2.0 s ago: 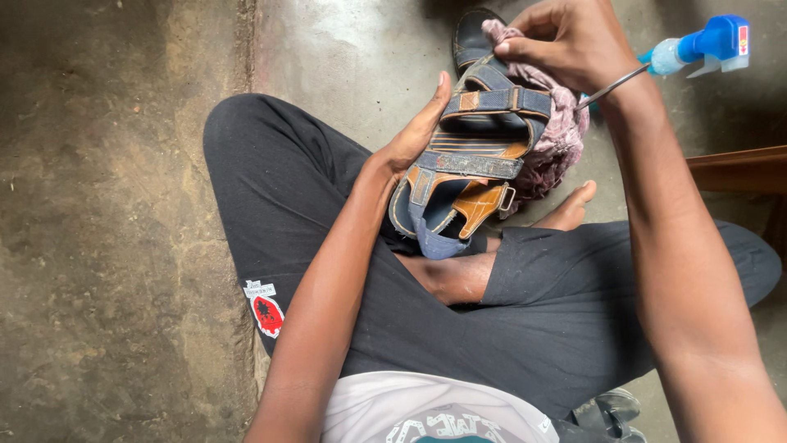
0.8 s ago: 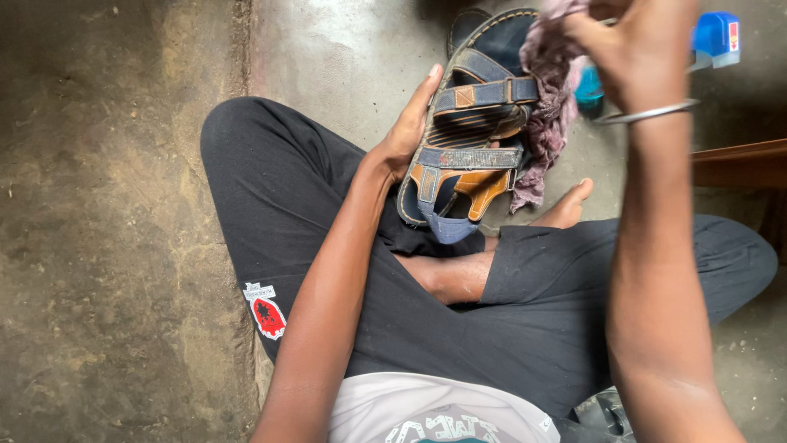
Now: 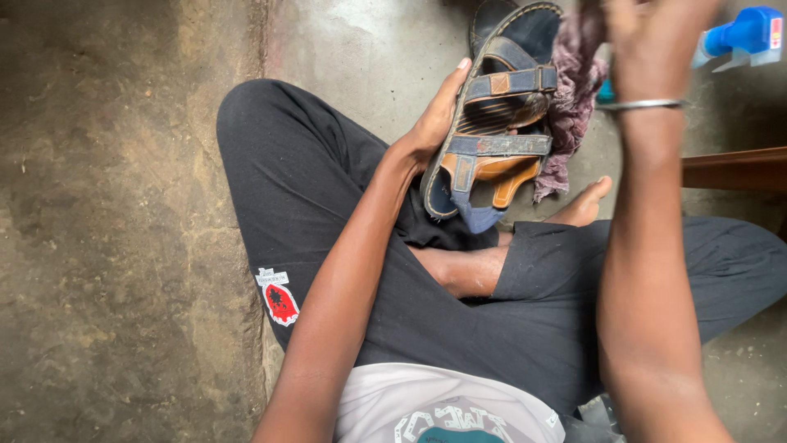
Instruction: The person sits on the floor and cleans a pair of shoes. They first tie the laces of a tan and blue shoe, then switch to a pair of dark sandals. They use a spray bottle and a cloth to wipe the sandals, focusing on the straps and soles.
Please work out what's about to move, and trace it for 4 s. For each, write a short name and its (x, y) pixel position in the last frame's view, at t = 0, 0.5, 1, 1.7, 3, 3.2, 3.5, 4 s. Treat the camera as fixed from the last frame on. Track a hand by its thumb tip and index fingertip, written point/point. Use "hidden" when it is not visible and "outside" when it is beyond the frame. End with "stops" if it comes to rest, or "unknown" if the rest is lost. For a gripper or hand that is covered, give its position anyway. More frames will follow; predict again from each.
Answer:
navy and tan strapped sandal: (494, 117) (480, 95) (444, 67) (451, 65) (450, 53) (438, 62) (448, 56) (449, 48)
pink checked cloth: (571, 105) (532, 145) (548, 284) (422, 205) (420, 181) (417, 194) (414, 186) (411, 179)
left hand: (465, 60)/(516, 85) (427, 45)/(503, 59) (364, 48)/(428, 26) (390, 50)/(464, 56) (424, 55)/(478, 49) (443, 78)/(449, 47) (428, 57)/(481, 51) (421, 55)/(467, 64)
right hand: outside (542, 164)/(571, 136) (576, 342)/(563, 334) (417, 121)/(423, 112) (428, 40)/(438, 40) (410, 45)/(413, 36) (421, 43)/(424, 39) (406, 48)/(414, 45)

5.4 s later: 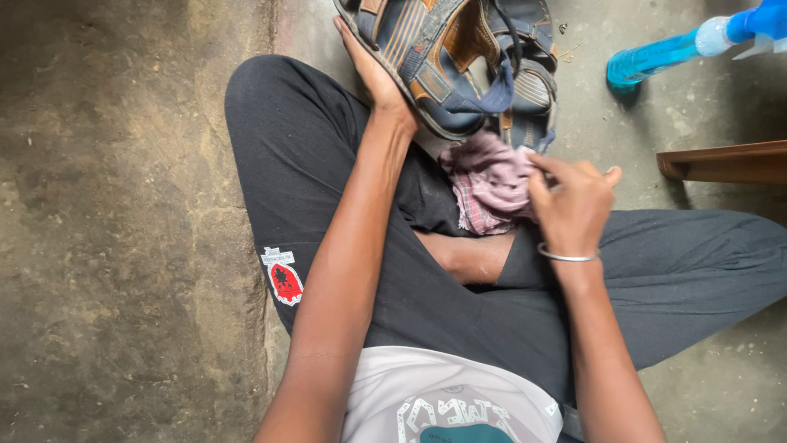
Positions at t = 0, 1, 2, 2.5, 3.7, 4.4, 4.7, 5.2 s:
navy and tan strapped sandal: (424, 49) (402, 75) (459, 79) (457, 79) (475, 80) (469, 83) (469, 79) (494, 75)
pink checked cloth: (489, 182) (511, 161) (486, 193) stops
left hand: (341, 31)/outside (318, 4)/(424, 1) (475, 63)/(436, 38) (449, 46)/(454, 60) (400, 27)/(406, 39) (463, 43)/(450, 22) (365, 17)/(399, 26) (463, 57)/(456, 62)
right hand: (533, 172)/(534, 159) (568, 85)/(603, 76) (455, 133)/(499, 96) (454, 146)/(466, 137) (508, 123)/(514, 135) (507, 138)/(512, 122) (512, 130)/(516, 118) (530, 117)/(536, 105)

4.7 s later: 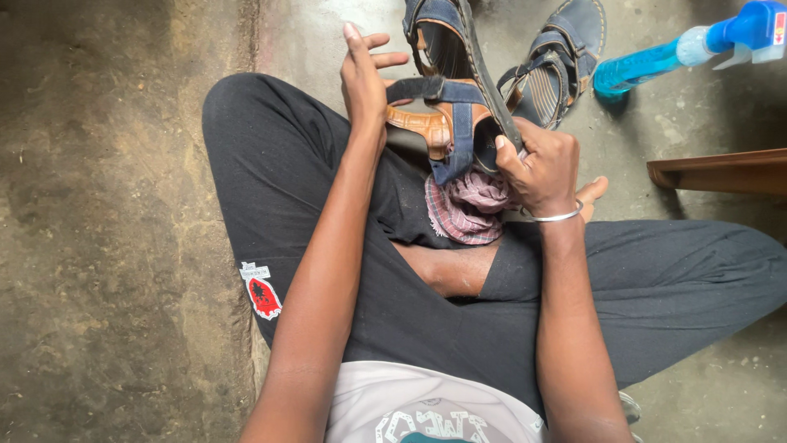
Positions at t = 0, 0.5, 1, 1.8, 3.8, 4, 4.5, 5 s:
navy and tan strapped sandal: (457, 89) (481, 84) (466, 88) (459, 97) (442, 114) (438, 113) stops
pink checked cloth: (467, 207) (467, 207) (467, 207) (520, 184) (478, 159) (470, 167) (469, 171) (493, 139)
left hand: (351, 30)/(389, 36) (448, 67)/(442, 72) (412, 34)/(423, 41) (434, 45)/(430, 57) (422, 22)/(429, 32) (422, 22)/(431, 28) (429, 21)/(419, 51) (426, 22)/(428, 49)
right hand: (500, 139)/(505, 127) (518, 126)/(525, 113) (499, 132)/(510, 112) (619, 98)/(599, 125) (440, 14)/(455, 14) (444, 39)/(438, 29) (459, 70)/(458, 59) (442, 105)/(435, 86)

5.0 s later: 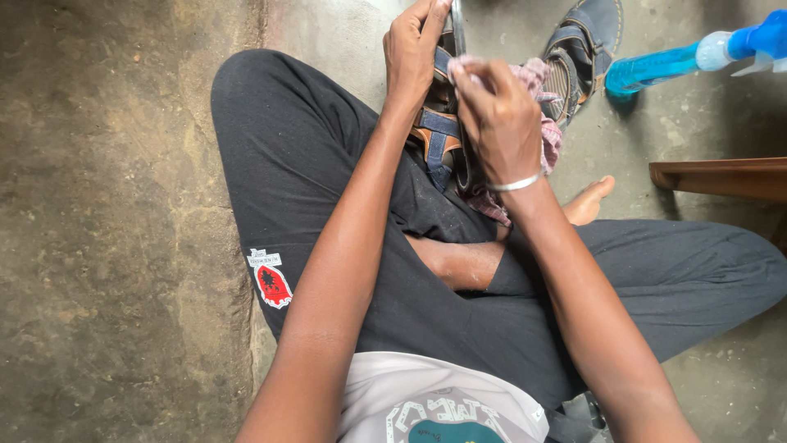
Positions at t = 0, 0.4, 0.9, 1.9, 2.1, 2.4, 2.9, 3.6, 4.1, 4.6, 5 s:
navy and tan strapped sandal: (443, 101) (445, 99) (442, 100) (444, 98) (446, 96) (445, 95) (448, 100) (458, 97) (450, 102) stops
pink checked cloth: (531, 129) (513, 133) (529, 125) (526, 148) (501, 161) (493, 179) (487, 171) (507, 179) (492, 169) (482, 174) (502, 161)
left hand: (443, 2)/(441, 31) (456, 4)/(444, 31) (459, 8)/(446, 26) (461, 11)/(449, 25) (459, 9)/(446, 27) (459, 6)/(450, 32) (460, 4)/(446, 30) (461, 11)/(449, 24) stops
right hand: (460, 91)/(455, 71) (481, 146)/(477, 133) (463, 133)/(466, 122) (464, 166)/(465, 154) (478, 164)/(481, 153) (467, 90)/(471, 84) (465, 62)/(467, 58) (499, 166)/(500, 158) (477, 64)/(482, 58) (467, 112)/(473, 111) (478, 159)/(479, 151)

